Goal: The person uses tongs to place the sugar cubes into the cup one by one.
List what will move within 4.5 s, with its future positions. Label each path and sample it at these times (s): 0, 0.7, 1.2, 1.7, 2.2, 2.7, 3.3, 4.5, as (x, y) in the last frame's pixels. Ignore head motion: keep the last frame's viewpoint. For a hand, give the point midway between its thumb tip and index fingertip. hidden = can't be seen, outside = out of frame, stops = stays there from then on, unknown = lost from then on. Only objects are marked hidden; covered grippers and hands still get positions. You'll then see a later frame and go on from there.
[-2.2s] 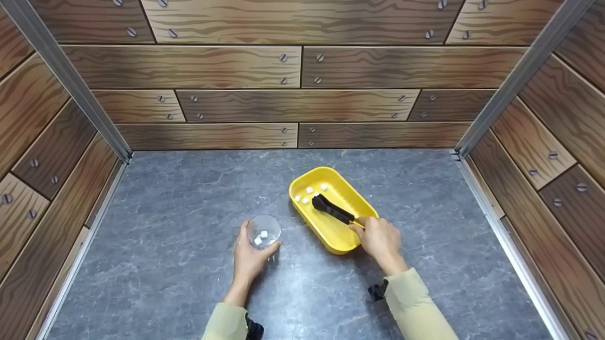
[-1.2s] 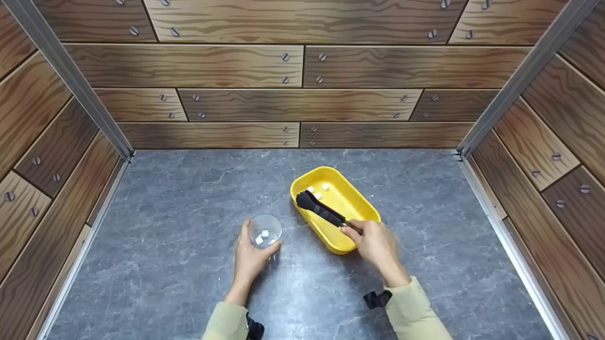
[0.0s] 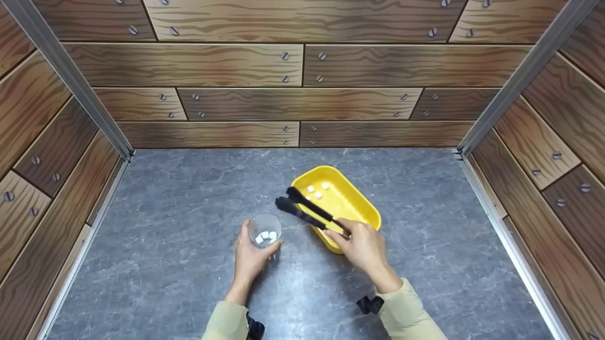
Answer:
black and yellow tongs: (311, 212) (336, 203) stops
right hand: (337, 230) (359, 218) (356, 220) stops

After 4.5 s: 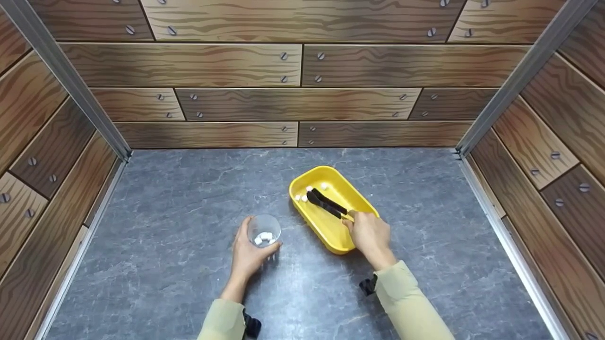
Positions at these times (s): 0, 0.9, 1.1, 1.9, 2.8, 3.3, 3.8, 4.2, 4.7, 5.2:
black and yellow tongs: (332, 207) (326, 206) (326, 206) (326, 204) (324, 202) (324, 202) (323, 202) (324, 203) (327, 203) (316, 210)

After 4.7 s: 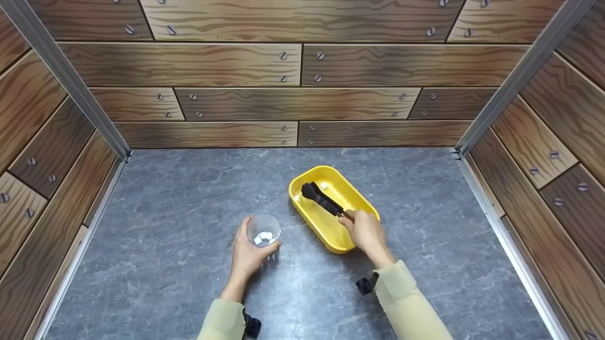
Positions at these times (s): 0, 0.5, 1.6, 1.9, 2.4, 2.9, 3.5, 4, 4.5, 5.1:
black and yellow tongs: (327, 203) (316, 210) (320, 209) (331, 202) (323, 203) (321, 203) (321, 203) (323, 201) stops

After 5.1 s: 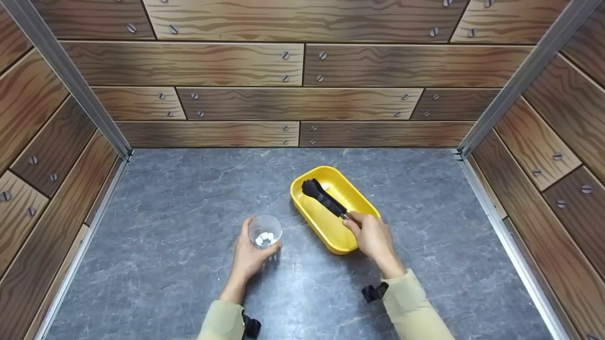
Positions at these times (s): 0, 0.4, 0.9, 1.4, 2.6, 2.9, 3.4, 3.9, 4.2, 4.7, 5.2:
black and yellow tongs: (328, 201) (320, 203) (311, 210) (296, 227) (338, 203) (339, 206) (337, 205) stops
right hand: (353, 219) (349, 221) (340, 228) (326, 239) (361, 217) (364, 220) (361, 217) (357, 216) stops

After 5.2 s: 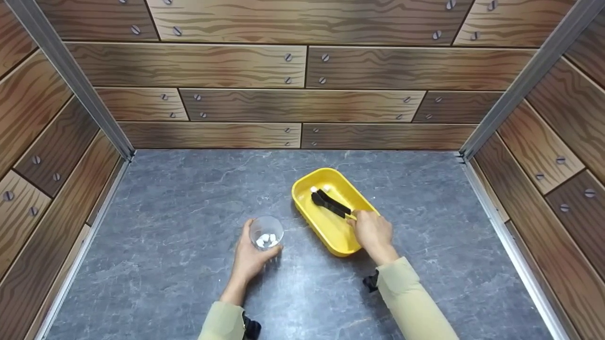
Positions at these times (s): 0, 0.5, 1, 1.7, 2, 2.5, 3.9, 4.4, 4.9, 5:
black and yellow tongs: (336, 207) (335, 206) (335, 206) (330, 208) (314, 217) (299, 229) (336, 203) (334, 201) stops
right hand: (357, 222) (357, 222) (359, 225) (357, 225) (343, 233) (328, 245) (359, 217) (357, 214) stops

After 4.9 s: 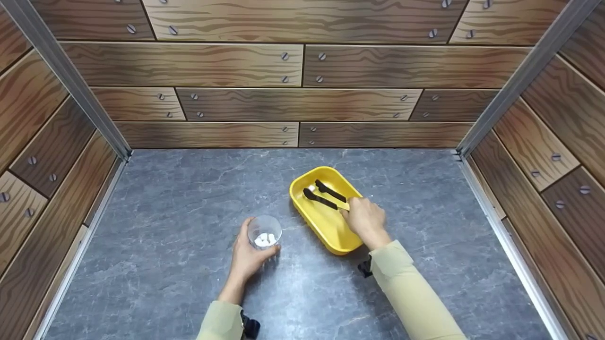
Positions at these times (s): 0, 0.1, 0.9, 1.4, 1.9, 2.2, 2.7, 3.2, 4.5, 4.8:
black and yellow tongs: (328, 197) (328, 197) (326, 195) (328, 195) (328, 195) (327, 195) (329, 197) (334, 201) (299, 228) (302, 224)
right hand: (352, 213) (352, 213) (350, 211) (351, 211) (351, 212) (351, 212) (353, 214) (359, 219) (332, 248) (332, 244)

